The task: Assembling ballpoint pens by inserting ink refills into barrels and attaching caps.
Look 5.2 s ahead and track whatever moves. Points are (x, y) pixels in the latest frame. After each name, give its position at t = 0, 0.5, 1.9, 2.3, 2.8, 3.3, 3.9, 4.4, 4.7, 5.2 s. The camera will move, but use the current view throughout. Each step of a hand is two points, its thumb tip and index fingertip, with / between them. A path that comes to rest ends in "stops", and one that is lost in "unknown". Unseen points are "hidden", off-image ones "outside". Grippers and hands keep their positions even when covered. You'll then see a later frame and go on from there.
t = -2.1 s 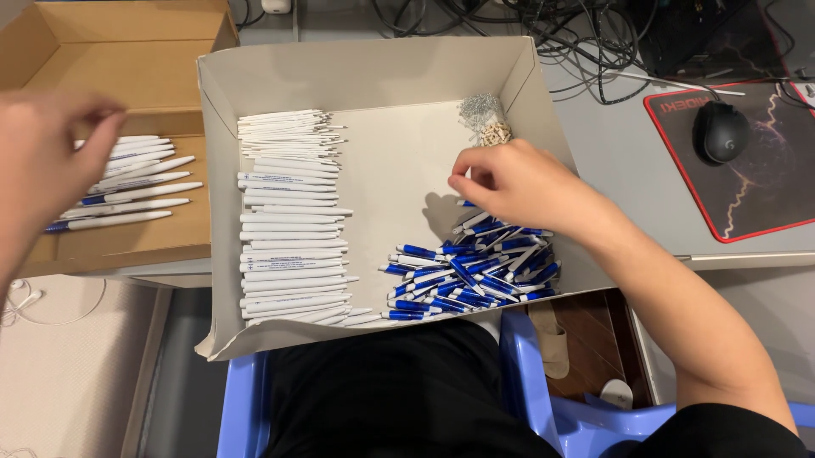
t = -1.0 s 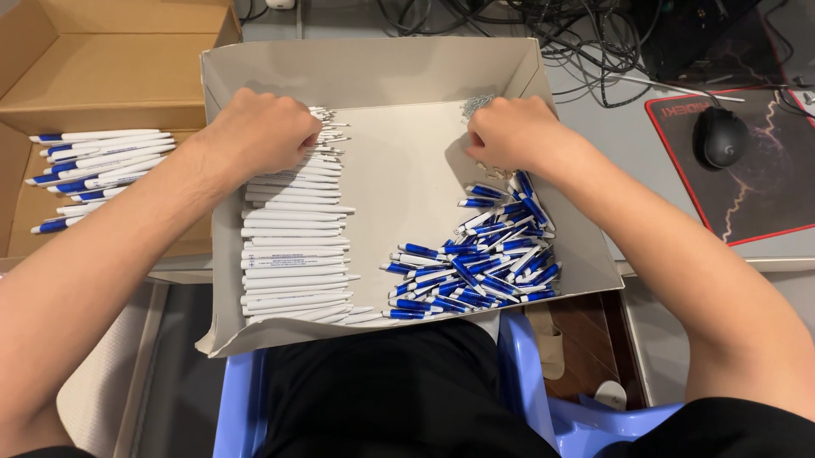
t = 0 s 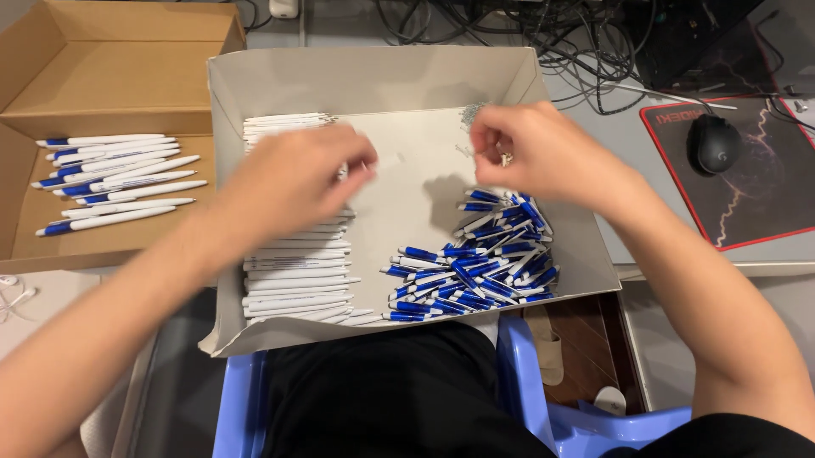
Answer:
thin white ink refill: (369, 167) (389, 213) (411, 200) (440, 177) (455, 189) (475, 181) (478, 175) (481, 172) (487, 176) (490, 168)
white pen barrel: hidden hidden hidden hidden hidden hidden (336, 184) (362, 136) (378, 152) (389, 179)
small metal spring: hidden (441, 204) (444, 198) (472, 163) (473, 153) (461, 148) (455, 152) (446, 161) (449, 168) hidden
left hand: (360, 173)/(369, 165) (390, 213)/(396, 217) (386, 210)/(410, 212) (415, 192)/(427, 205) (366, 196)/(363, 187) (349, 209)/(341, 208) (349, 152)/(368, 131) (327, 131)/(327, 125) (345, 144)/(344, 142) (361, 195)/(388, 175)
right hand: (476, 165)/(485, 158) (454, 207)/(447, 203) (448, 196)/(444, 203) (452, 176)/(449, 172) (461, 165)/(452, 174) (467, 161)/(454, 175) (465, 155)/(440, 160) (460, 168)/(438, 163) (456, 174)/(452, 172) (466, 170)/(458, 157)

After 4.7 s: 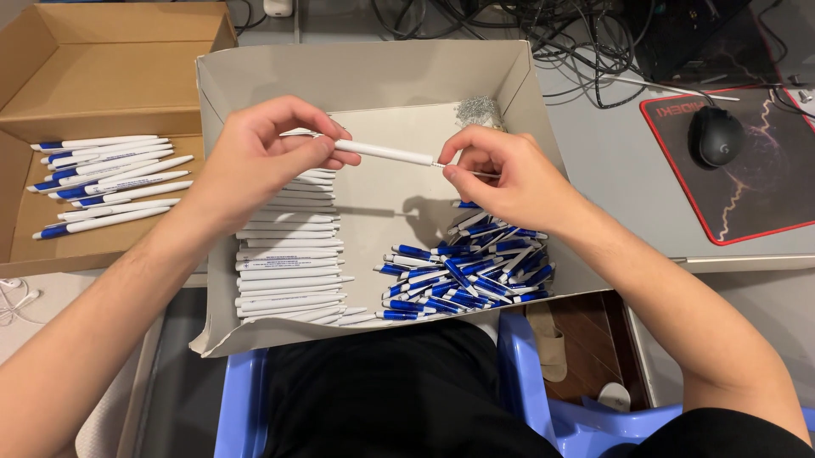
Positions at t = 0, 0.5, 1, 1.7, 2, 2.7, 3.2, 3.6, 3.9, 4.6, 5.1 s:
white pen barrel: (367, 150) (379, 178) (400, 205) (369, 191) (367, 186) (363, 184) (341, 179) (343, 184) (344, 175) stops
left hand: (334, 142)/(333, 140) (350, 194)/(377, 173) (389, 217)/(405, 212) (360, 207)/(369, 203) (357, 204)/(364, 200) (351, 199)/(358, 195) (328, 197)/(340, 192) (336, 200)/(341, 200) (333, 195)/(341, 199) (333, 186)/(335, 197) (335, 201)/(346, 197)
right hand: (448, 171)/(444, 169) (458, 167)/(449, 154) (453, 189)/(440, 165) (680, 220)/(671, 218) (562, 176)/(562, 180) (624, 217)/(636, 240) (475, 165)/(476, 169) (474, 193)/(475, 189) (463, 148)/(464, 144) (482, 161)/(481, 168) (469, 170)/(475, 169)

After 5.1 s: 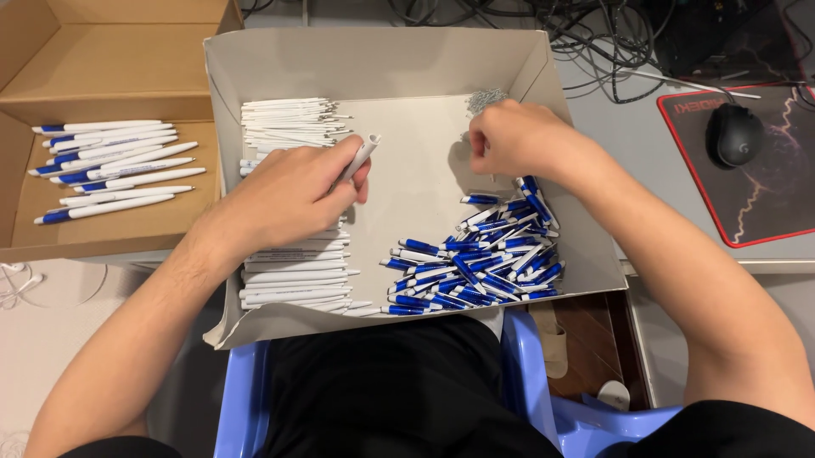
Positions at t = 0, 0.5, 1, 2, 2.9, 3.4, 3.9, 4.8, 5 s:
white pen barrel: (353, 165) (381, 154) (356, 133) (333, 120) (351, 139) (372, 163) (381, 191) (380, 198) (383, 197)
blue pen cap with white clip: hidden (455, 159) (443, 140) (409, 150) (408, 160) (460, 142) (443, 180) (437, 191) (440, 188)
small beige clicker piece: hidden (419, 180) (396, 159) (386, 149) hidden hidden hidden hidden hidden
left hand: (344, 192)/(355, 188) (416, 198)/(401, 165) (397, 163)/(361, 159) (381, 151)/(334, 149) (408, 175)/(344, 165) (379, 172)/(389, 163) (387, 193)/(390, 195) (396, 202)/(408, 192) (402, 205)/(422, 184)
right hand: (480, 164)/(487, 163) (430, 182)/(431, 193) (446, 139)/(398, 137) (409, 165)/(406, 153) (410, 171)/(407, 163) (456, 155)/(448, 140) (448, 185)/(435, 177) (437, 199)/(428, 178) (437, 194)/(432, 174)

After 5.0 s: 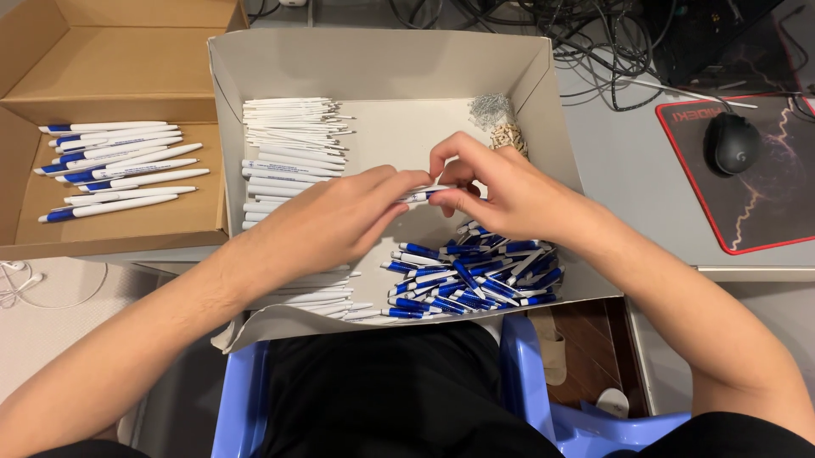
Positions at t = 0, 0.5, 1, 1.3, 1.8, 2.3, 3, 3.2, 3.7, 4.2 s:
blue pen cap with white clip: (441, 192) (433, 177) (434, 191) (436, 188) (438, 193) (436, 192) (436, 196) (440, 202) stops
left hand: (403, 209)/(423, 188) (400, 191)/(411, 184) (406, 208)/(428, 177) (402, 201)/(418, 188) (407, 216)/(427, 184) (407, 210)/(422, 193) (408, 217)/(418, 197) (406, 221)/(424, 192) (406, 218)/(413, 205) (409, 213)/(418, 202)
right hand: (438, 199)/(433, 179) (436, 195)/(426, 176) (439, 182)/(447, 213) (437, 193)/(430, 188) (441, 180)/(450, 213) (439, 194)/(431, 195) (442, 201)/(438, 198) (443, 190)/(445, 210) (442, 206)/(440, 200) (442, 198)/(446, 208)

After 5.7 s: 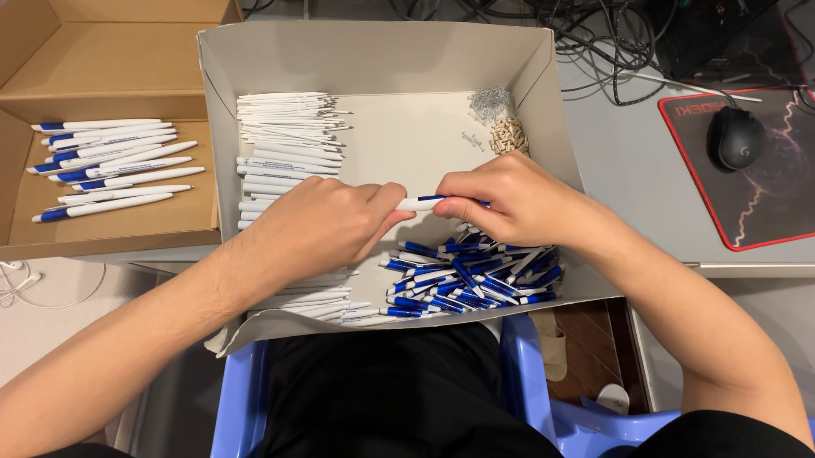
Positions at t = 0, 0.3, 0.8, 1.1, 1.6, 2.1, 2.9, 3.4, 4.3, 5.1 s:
white pen barrel: (382, 206) (369, 156) (173, 101) (117, 127) stops
blue pen cap with white clip: (441, 201) (394, 134) (67, 18) (56, 130) stops
left hand: (398, 216)/(385, 211) (379, 170)/(387, 174) (125, 62)/outside unknown
right hand: (442, 201)/(448, 215) (449, 167)/(442, 184) (455, 185)/(461, 201) (478, 187)/(478, 195) (493, 193)/(489, 203) (487, 203)/(484, 210) (506, 143)/(513, 157) (473, 143)/(479, 142) (458, 126)/(457, 129) (431, 167)/(434, 168)

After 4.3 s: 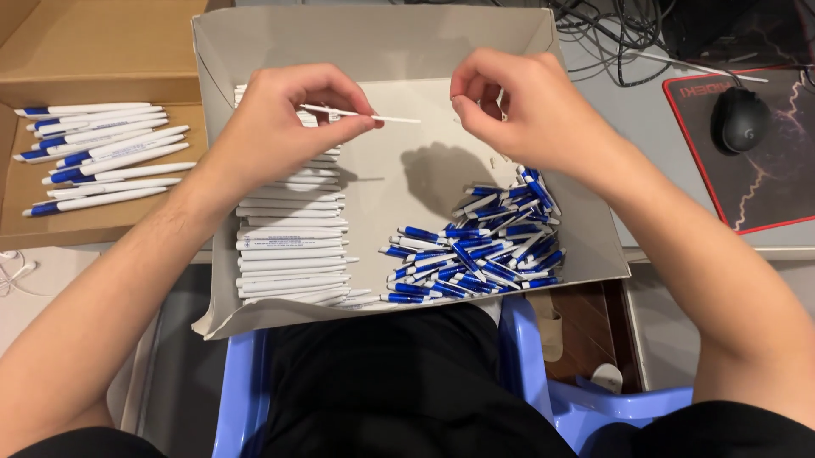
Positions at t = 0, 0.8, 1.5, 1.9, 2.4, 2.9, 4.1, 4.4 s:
thin white ink refill: (360, 114) (361, 101) (374, 121) (377, 123) (392, 156) (409, 156) (453, 110) (457, 103)
left hand: (374, 125)/(365, 122) (369, 106)/(362, 106) (374, 120)/(376, 125) (384, 127)/(382, 132) (397, 164)/(401, 163) (403, 164)/(408, 158) (295, 142)/(296, 159) (303, 138)/(317, 134)
right hand: (460, 106)/(459, 110) (433, 150)/(436, 150) (428, 159)/(431, 156) (427, 159)/(429, 154) (428, 166)/(425, 166) (422, 161)/(421, 162) (443, 144)/(445, 139) (445, 139)/(446, 138)

